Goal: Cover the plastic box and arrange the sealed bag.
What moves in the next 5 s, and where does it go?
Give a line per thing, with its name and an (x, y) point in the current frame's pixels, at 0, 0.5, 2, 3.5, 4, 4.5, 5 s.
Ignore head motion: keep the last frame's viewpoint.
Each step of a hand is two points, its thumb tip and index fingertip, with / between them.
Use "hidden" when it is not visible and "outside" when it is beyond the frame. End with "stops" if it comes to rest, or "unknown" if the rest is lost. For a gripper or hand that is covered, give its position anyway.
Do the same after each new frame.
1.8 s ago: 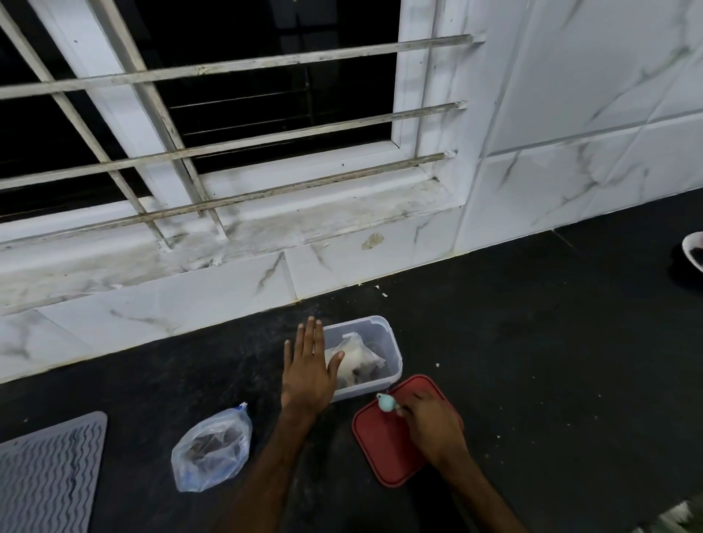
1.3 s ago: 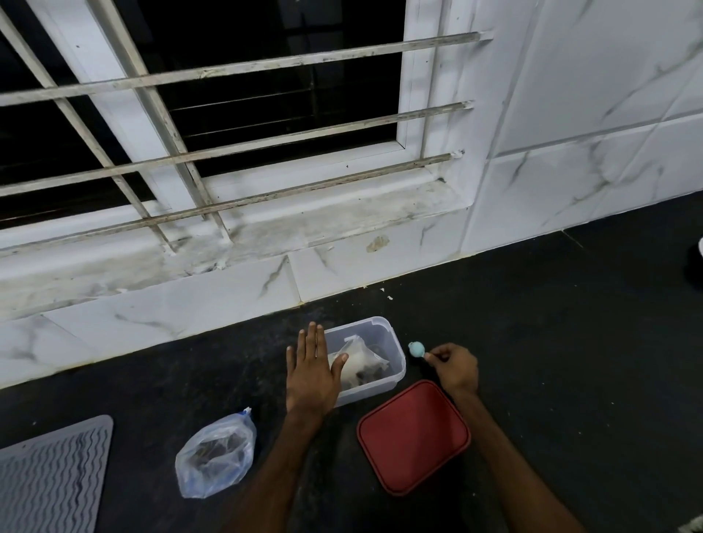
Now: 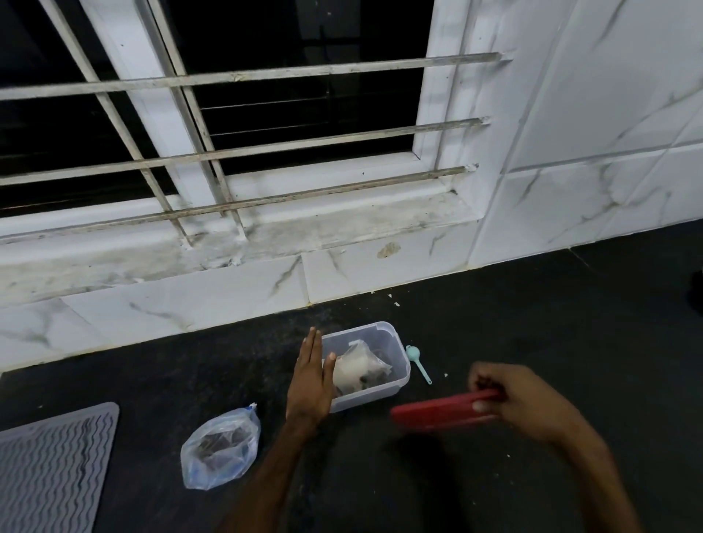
red plastic lid: (445, 411) (356, 358) (361, 374) (366, 363) stops
light blue measuring spoon: (417, 362) (417, 362) (417, 362) (417, 362) (414, 394) (418, 308) (372, 348)
left hand: (331, 353)/(316, 331) (295, 338)/(322, 345) (368, 362)/(340, 335) (360, 353)/(331, 323) (358, 354)/(330, 323) (358, 354)/(330, 323) (317, 347)/(291, 320)
right hand: (479, 410)/(479, 400) (406, 379)/(380, 369) (388, 339)/(394, 334) (428, 355)/(426, 350) (409, 387)/(403, 375) (423, 321)/(431, 319) (372, 361)/(380, 349)

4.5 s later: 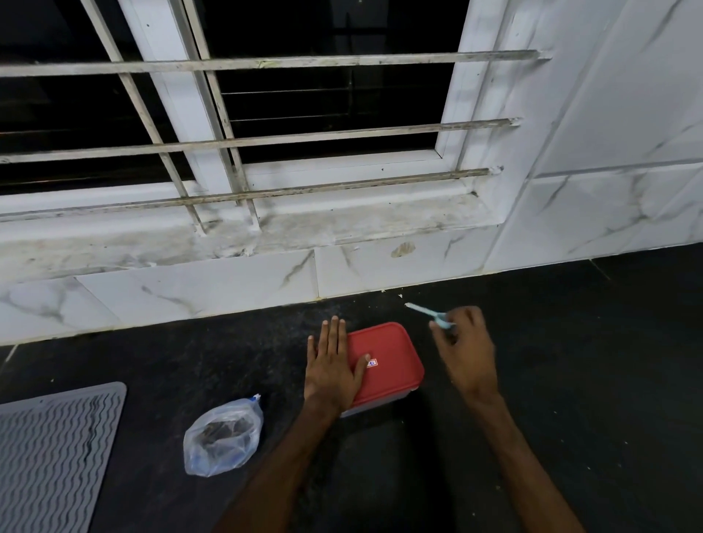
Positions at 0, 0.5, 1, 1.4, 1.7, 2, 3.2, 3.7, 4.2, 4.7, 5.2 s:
light blue measuring spoon: (434, 315) (385, 349) stops
clear zip bag with blue seal: (223, 436) (223, 436) (223, 436) (222, 426) (234, 424) (228, 416) (228, 426) (246, 440) (248, 383) (227, 406) (222, 396)
left hand: (366, 354)/(340, 320) (325, 344)/(300, 315) (178, 460)/(185, 479) (199, 445)/(200, 447) (216, 437)/(208, 441) (198, 431)/(188, 424) (186, 423)/(183, 431) (204, 435)/(204, 428) (244, 446)/(209, 394) (187, 409)/(201, 408) (184, 414)/(158, 392)
right hand: (435, 325)/(443, 325) (380, 363)/(389, 351) (253, 407)/(259, 389) (246, 408)/(242, 404) (264, 406)/(269, 401) (269, 398)/(265, 397) (229, 423)/(234, 413) (265, 403)/(253, 402) (264, 385)/(272, 377) (254, 361)/(264, 349) (251, 389)/(258, 388)

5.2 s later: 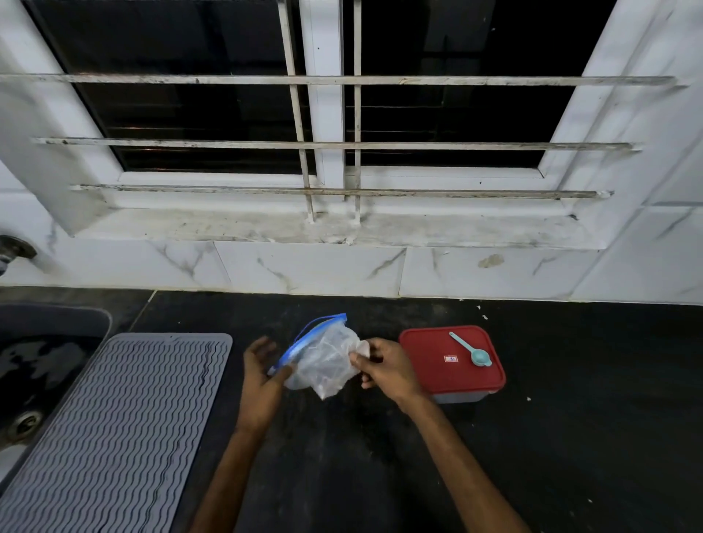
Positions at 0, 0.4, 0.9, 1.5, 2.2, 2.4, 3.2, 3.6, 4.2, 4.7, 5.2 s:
clear zip bag with blue seal: (323, 356) (328, 396) (338, 381) (312, 352) (313, 367) (329, 373) (354, 379) (358, 389) (344, 371) (319, 331) (330, 343)
left hand: (294, 363)/(274, 341) (321, 340)/(317, 342) (315, 354)/(316, 362) (274, 339)/(278, 345) (267, 345)/(270, 347) (289, 346)/(274, 319) (313, 361)/(329, 348) (330, 370)/(339, 363) (312, 341)/(317, 341) (279, 334)/(280, 335) (275, 356)/(290, 355)
right hand: (349, 354)/(353, 356) (342, 356)/(346, 366) (368, 337)/(371, 351) (347, 367)/(350, 364) (356, 364)/(355, 358) (366, 355)/(361, 355) (375, 346)/(372, 345) (367, 349)/(364, 348) (371, 353)/(368, 352) (350, 363)/(353, 350) (371, 346)/(366, 358)

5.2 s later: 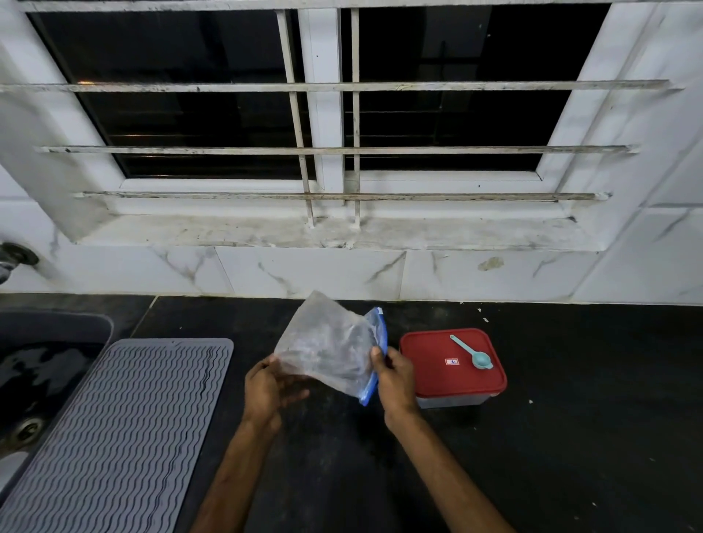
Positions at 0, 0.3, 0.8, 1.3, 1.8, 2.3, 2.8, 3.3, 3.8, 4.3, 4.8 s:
clear zip bag with blue seal: (331, 347) (318, 344) (335, 367) (356, 331) (344, 326) (335, 332) (336, 367) (339, 382) (339, 367) (317, 373) (305, 352)
left hand: (276, 360)/(292, 359) (260, 359)/(275, 359) (307, 340)/(307, 341) (267, 321)/(270, 318) (286, 326)/(284, 331) (279, 338)/(284, 337) (328, 309)/(327, 300) (336, 311)/(336, 312) (323, 310)/(327, 317) (254, 305)/(263, 308) (228, 314)/(235, 314)
right hand: (372, 350)/(367, 362) (361, 346)/(358, 353) (361, 334)/(354, 332) (377, 311)/(383, 317) (390, 315)/(395, 310) (372, 295)/(368, 279) (336, 318)/(343, 323) (340, 301)/(338, 305) (331, 315)/(330, 312) (364, 308)/(364, 309) (355, 359)/(352, 363)

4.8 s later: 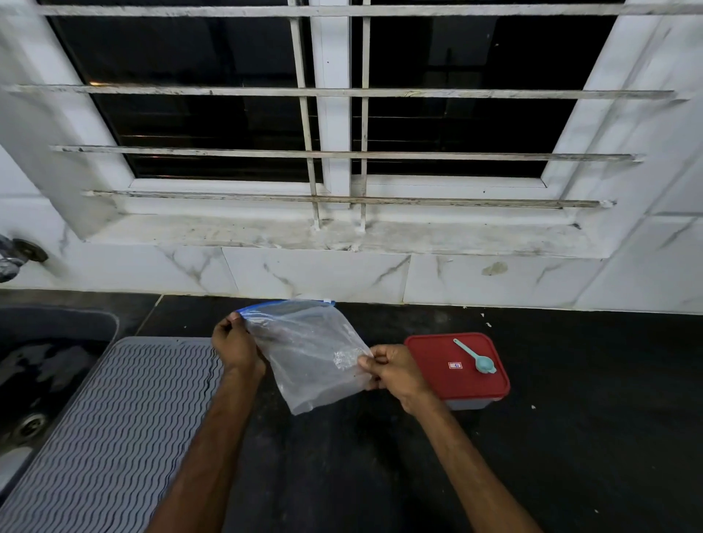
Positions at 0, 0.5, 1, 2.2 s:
clear zip bag with blue seal: (310, 353) (325, 359) (324, 379) (338, 362)
left hand: (235, 313)/(242, 314) (309, 296)/(300, 288) (319, 313)/(320, 325) (359, 393)/(348, 367)
right hand: (359, 360)/(357, 364) (367, 367)/(361, 364) (373, 375)/(368, 368) (430, 362)/(447, 339)

